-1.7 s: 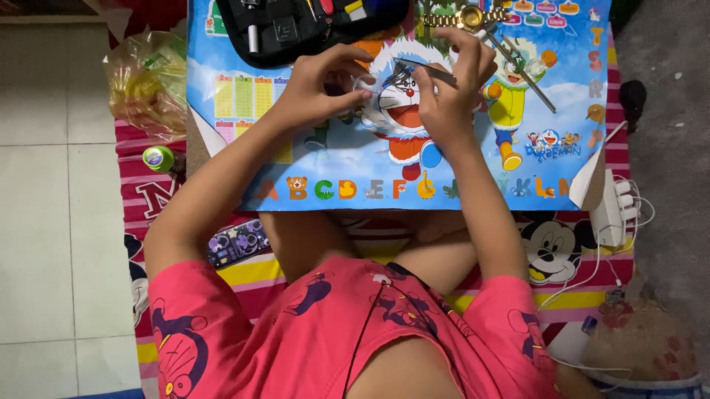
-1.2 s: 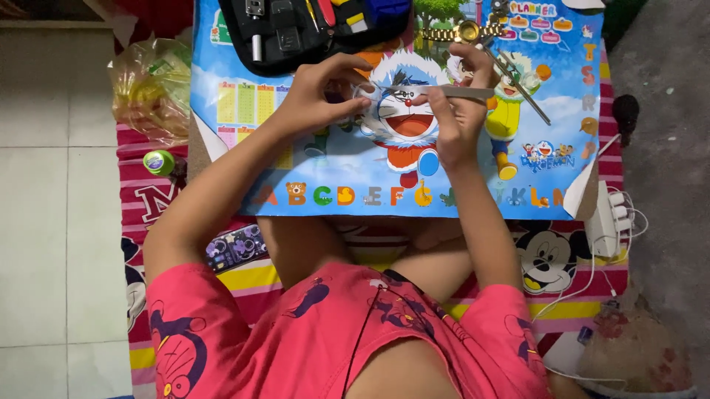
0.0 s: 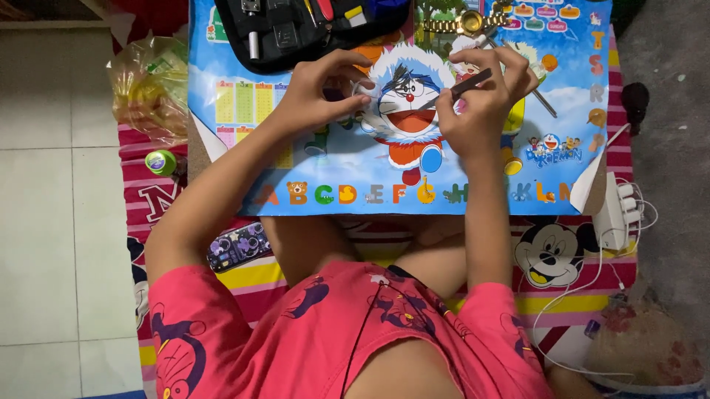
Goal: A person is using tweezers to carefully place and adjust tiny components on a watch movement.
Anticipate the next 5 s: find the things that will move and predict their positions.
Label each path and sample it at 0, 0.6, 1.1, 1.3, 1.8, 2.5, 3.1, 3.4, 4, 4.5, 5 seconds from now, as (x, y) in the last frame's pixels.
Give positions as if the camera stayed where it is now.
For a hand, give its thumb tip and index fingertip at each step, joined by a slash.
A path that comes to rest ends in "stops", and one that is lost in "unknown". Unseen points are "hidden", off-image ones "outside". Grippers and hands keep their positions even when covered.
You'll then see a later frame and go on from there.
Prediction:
metal tweezers: (458, 88) (467, 77) (457, 70) (456, 74) (449, 92) (426, 98) (420, 103) (415, 109) (425, 107) (449, 92) (451, 88)
right hand: (445, 86)/(447, 99) (452, 81)/(448, 104) (439, 78)/(434, 97) (445, 77)/(437, 91) (437, 87)/(430, 79) (417, 95)/(414, 110) (410, 99)/(414, 120) (405, 106)/(409, 128) (423, 105)/(411, 99) (439, 88)/(420, 114) (443, 81)/(438, 93)

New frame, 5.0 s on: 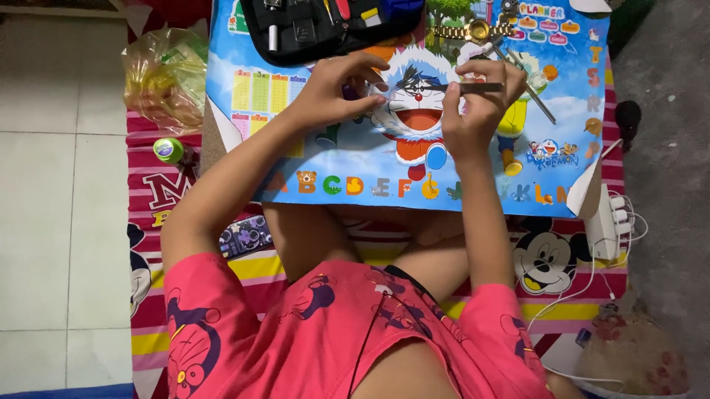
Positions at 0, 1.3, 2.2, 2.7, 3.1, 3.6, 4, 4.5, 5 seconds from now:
right hand: (454, 81)/(449, 92) (444, 84)/(435, 83) (434, 85)/(437, 80) (441, 82)/(434, 96) (445, 84)/(450, 88) (434, 90)/(445, 88) (447, 87)/(447, 113) (466, 82)/(473, 114) (455, 82)/(461, 107)

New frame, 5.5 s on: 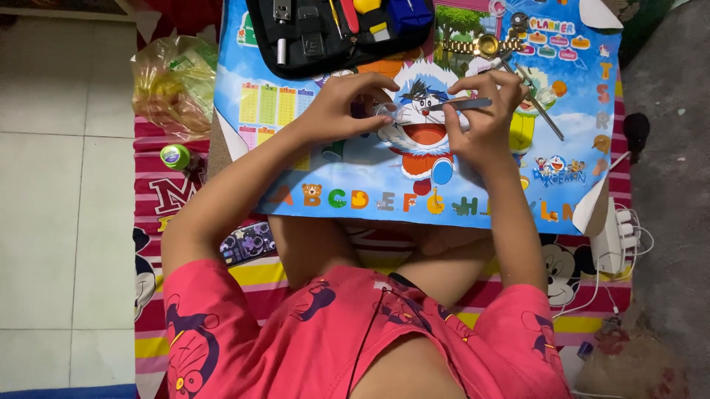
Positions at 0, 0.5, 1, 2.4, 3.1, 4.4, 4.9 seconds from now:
metal tweezers: (457, 105) (474, 112) (478, 100) (473, 112) (485, 90) (473, 98) (481, 92)
right hand: (446, 103)/(448, 116) (461, 102)/(460, 117) (466, 91)/(466, 107) (462, 103)/(458, 113) (475, 84)/(474, 97) (465, 95)/(464, 104) (471, 91)/(466, 100)

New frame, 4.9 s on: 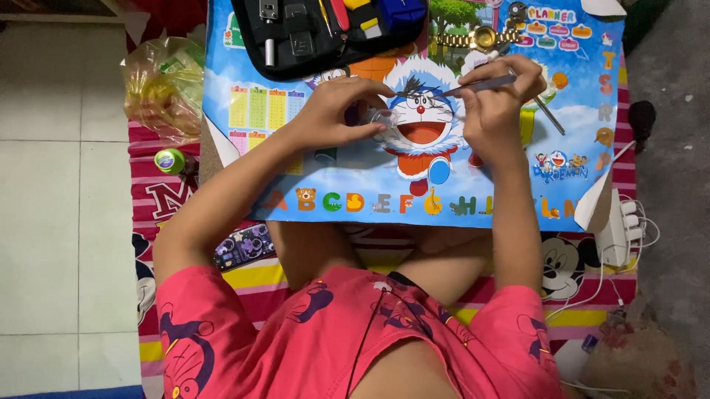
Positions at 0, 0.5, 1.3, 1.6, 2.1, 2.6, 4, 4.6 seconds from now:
metal tweezers: (475, 86) (447, 95) (483, 88) (457, 102) (482, 102) (469, 112) (459, 88) (456, 89)
right hand: (464, 86)/(459, 95) (432, 97)/(426, 100) (468, 86)/(466, 105) (445, 102)/(442, 120) (470, 103)/(475, 122) (455, 121)/(463, 136) (444, 89)/(441, 94) (447, 85)/(446, 94)

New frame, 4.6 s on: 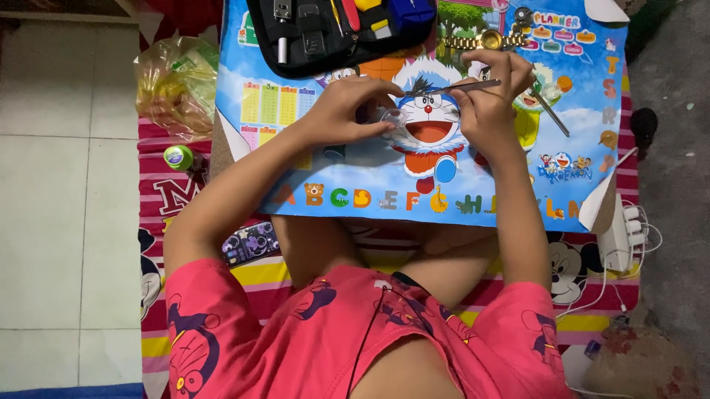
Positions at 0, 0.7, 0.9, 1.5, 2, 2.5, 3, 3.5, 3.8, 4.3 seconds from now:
metal tweezers: (461, 88) (473, 96) (474, 100) (456, 96) (454, 88) (470, 88) (473, 94) (461, 88) (463, 93) (477, 96)
right hand: (452, 83)/(452, 93) (469, 93)/(459, 111) (463, 97)/(464, 87) (440, 94)/(438, 99) (445, 89)/(440, 94) (461, 87)/(451, 96) (460, 95)/(464, 115) (446, 91)/(446, 109) (451, 93)/(447, 114) (462, 96)/(462, 114)

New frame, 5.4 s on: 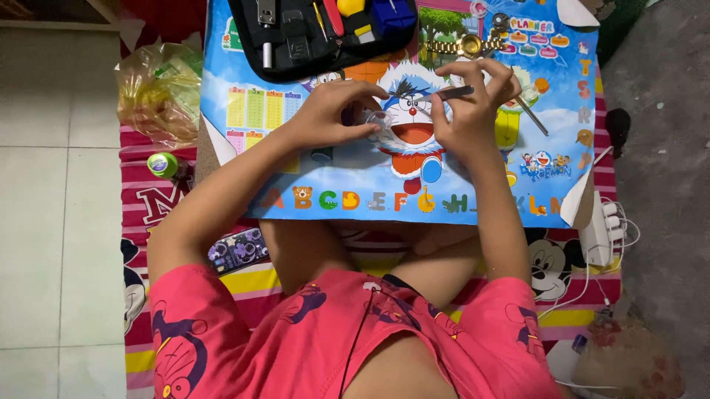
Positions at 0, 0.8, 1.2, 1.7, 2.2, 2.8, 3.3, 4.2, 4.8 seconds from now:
metal tweezers: (444, 94) (455, 99) (442, 90) (440, 88) (436, 90) (456, 96) (451, 93) (461, 94) (443, 90)
right hand: (434, 93)/(437, 113) (441, 96)/(439, 108) (429, 91)/(428, 95) (427, 90)/(426, 97) (427, 89)/(426, 99) (445, 94)/(434, 102) (438, 93)/(439, 106) (448, 93)/(445, 106) (435, 91)/(429, 95)

